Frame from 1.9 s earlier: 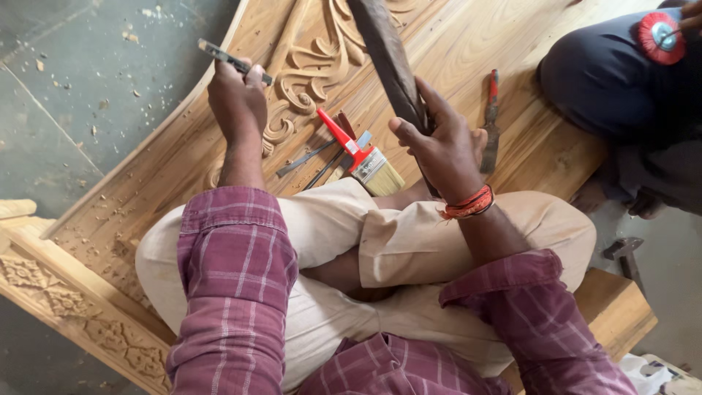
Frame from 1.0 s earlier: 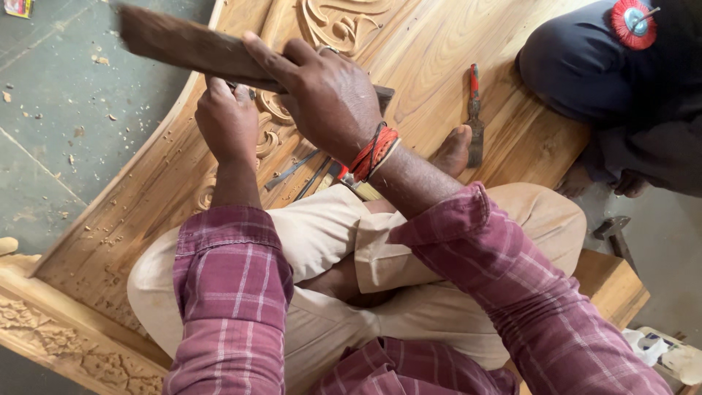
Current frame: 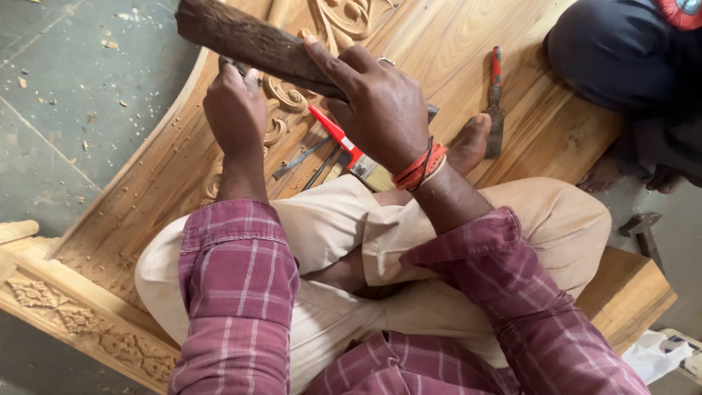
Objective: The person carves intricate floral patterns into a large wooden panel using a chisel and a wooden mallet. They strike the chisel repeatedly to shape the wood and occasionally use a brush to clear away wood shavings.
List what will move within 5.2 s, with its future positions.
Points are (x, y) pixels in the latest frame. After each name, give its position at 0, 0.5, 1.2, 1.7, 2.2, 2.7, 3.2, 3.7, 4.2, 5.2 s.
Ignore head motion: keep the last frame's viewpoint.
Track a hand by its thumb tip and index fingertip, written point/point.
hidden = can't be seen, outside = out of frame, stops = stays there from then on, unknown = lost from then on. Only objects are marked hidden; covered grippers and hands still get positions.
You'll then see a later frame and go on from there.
dark wooden mallet stick: (287, 57) (315, 46) (412, 38) (510, 62) (513, 45) (486, 55) (472, 59) (469, 63) (469, 64) (446, 72)
wide flat steel chisel: (237, 66) (236, 54) (233, 57) (414, 127) (436, 146) stops
thin steel carving chisel: (321, 168) (321, 168) (321, 168) (321, 168) (321, 168) hidden hidden hidden hidden (228, 57)
left hand: (253, 66)/(240, 65) (252, 68)/(244, 64) (251, 75)/(245, 74) (393, 144)/(391, 145) (314, 163)/(306, 157) (322, 159)/(326, 152) (324, 167)/(325, 159) (326, 162)/(325, 154) (332, 155)/(326, 146) (238, 62)/(233, 57)
right hand: (327, 106)/(310, 37) (327, 99)/(325, 18) (395, 71)/(416, 34) (501, 103)/(534, 46) (504, 97)/(543, 41) (484, 106)/(514, 48) (475, 111)/(499, 55) (471, 111)/(497, 56) (471, 109)/(496, 54) (449, 116)/(472, 61)

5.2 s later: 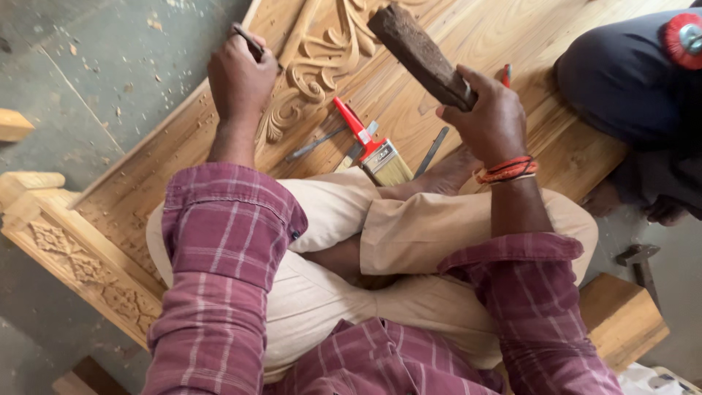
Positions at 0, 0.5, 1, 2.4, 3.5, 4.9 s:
dark wooden mallet stick: (439, 75) (411, 71) (317, 72) (347, 35) (334, 8) hidden
thin steel carving chisel: (254, 45) (271, 111) (265, 114) (229, 21) (281, 35) (287, 38)
left hand: (262, 50)/(258, 44) (270, 107)/(266, 108) (275, 97)/(270, 94) (248, 25)/(248, 18) (282, 34)/(279, 24) (289, 43)/(283, 38)
right hand: (438, 113)/(462, 67) (414, 110)/(434, 57) (345, 93)/(330, 48) (364, 80)/(374, 17) (332, 49)/outside outside

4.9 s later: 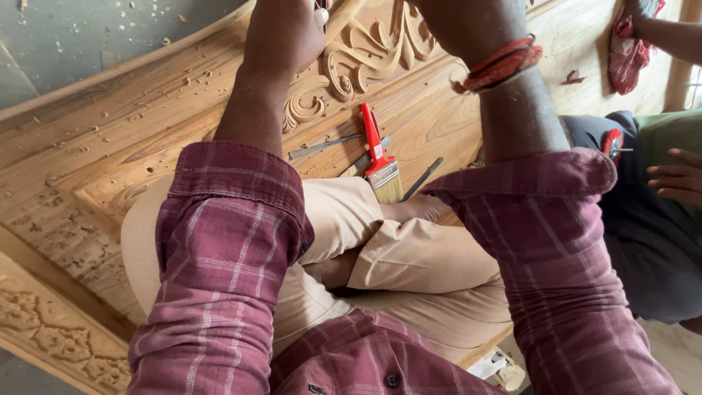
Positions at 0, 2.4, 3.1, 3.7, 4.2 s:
dark wooden mallet stick: hidden hidden (452, 131) (423, 101) (248, 84)
thin steel carving chisel: (321, 5) (310, 17) (243, 34) (228, 92) (259, 87)
left hand: (323, 13)/(318, 2) (309, 25)/(293, 9) (256, 26)/(264, 40) (238, 82)/(246, 88) (262, 79)/(268, 88)
right hand: (435, 11)/(430, 6) (402, 21)/(407, 19) (443, 150)/(448, 128) (414, 145)/(426, 92) (273, 53)/(240, 30)

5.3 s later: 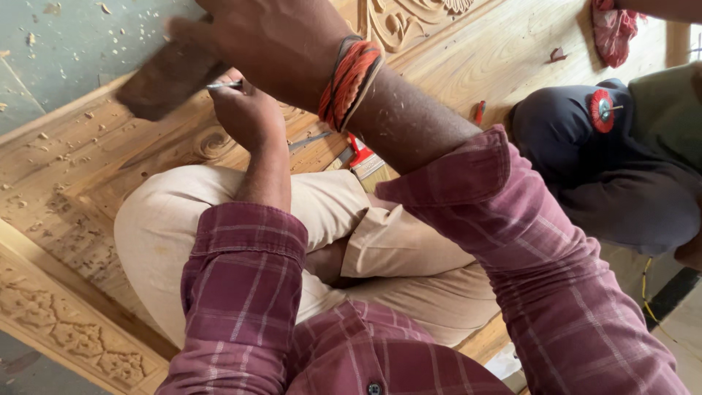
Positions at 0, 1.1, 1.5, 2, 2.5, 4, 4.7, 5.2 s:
dark wooden mallet stick: (186, 68) hidden hidden (208, 60) (233, 57) (578, 268) (419, 133) (400, 100)
thin steel carving chisel: (227, 84) (243, 79) (232, 67) (240, 70) (248, 70) (332, 71) (300, 30) (288, 44)
left hand: (249, 71)/(241, 82) (252, 63)/(246, 72) (256, 62)/(246, 70) (258, 59)/(248, 64) (256, 60)/(246, 65) (293, 63)/(302, 32) (290, 42)/(295, 33) (286, 62)/(291, 48)

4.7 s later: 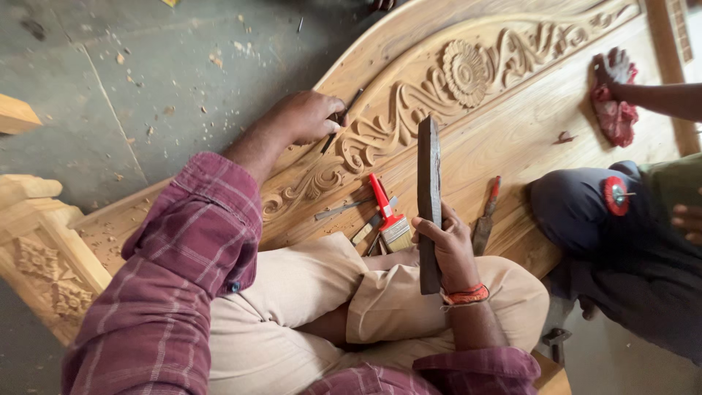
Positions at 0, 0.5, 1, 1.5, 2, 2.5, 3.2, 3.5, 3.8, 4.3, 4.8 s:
dark wooden mallet stick: (429, 203) (423, 189) (428, 197) (474, 205) (508, 211) (500, 214) (440, 157) (444, 162) (433, 154) stops
thin steel carving chisel: (341, 121) (334, 133) (301, 154) (324, 196) (303, 204) (300, 208) (310, 213) stops
left hand: (334, 127)/(339, 121) (330, 142)/(335, 131) (296, 162)/(299, 158) (325, 219)/(323, 221) (349, 221)/(336, 210) (337, 201)/(341, 198) (269, 135)/(266, 126) (305, 133)/(301, 126) (312, 187)/(308, 177) (259, 137)/(247, 122) (233, 107)/(224, 92)
right hand: (415, 220)/(418, 207) (410, 210)/(412, 191) (414, 213)/(416, 199) (467, 213)/(457, 215) (500, 216)/(487, 218) (493, 215)/(480, 217) (417, 166)/(455, 155) (415, 165)/(456, 158) (417, 159)/(448, 152) (425, 168)/(441, 166) (431, 146)/(426, 149)

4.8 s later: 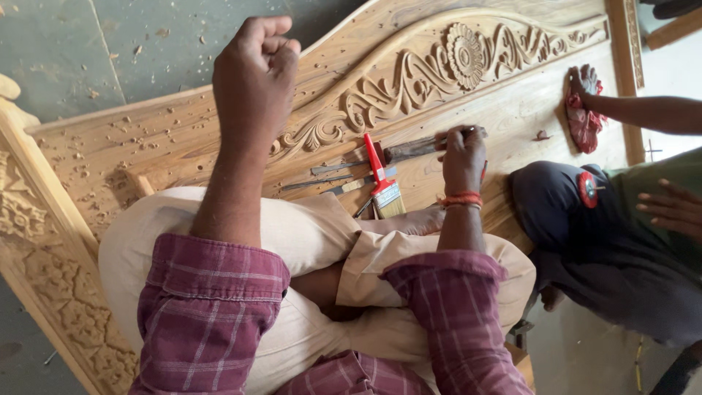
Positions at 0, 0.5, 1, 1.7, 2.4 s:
wide flat steel chisel: (463, 133) (345, 96) (321, 107) (335, 82) (332, 88)
left hand: (290, 40)/(281, 21) (289, 32)/(282, 26) (295, 36)/(288, 53) (300, 37)/(293, 52) (302, 37)/(295, 54)
right hand: (450, 129)/(445, 132) (335, 104)/(331, 91) (303, 119)/(308, 113) (327, 88)/(333, 82) (324, 94)/(330, 89)

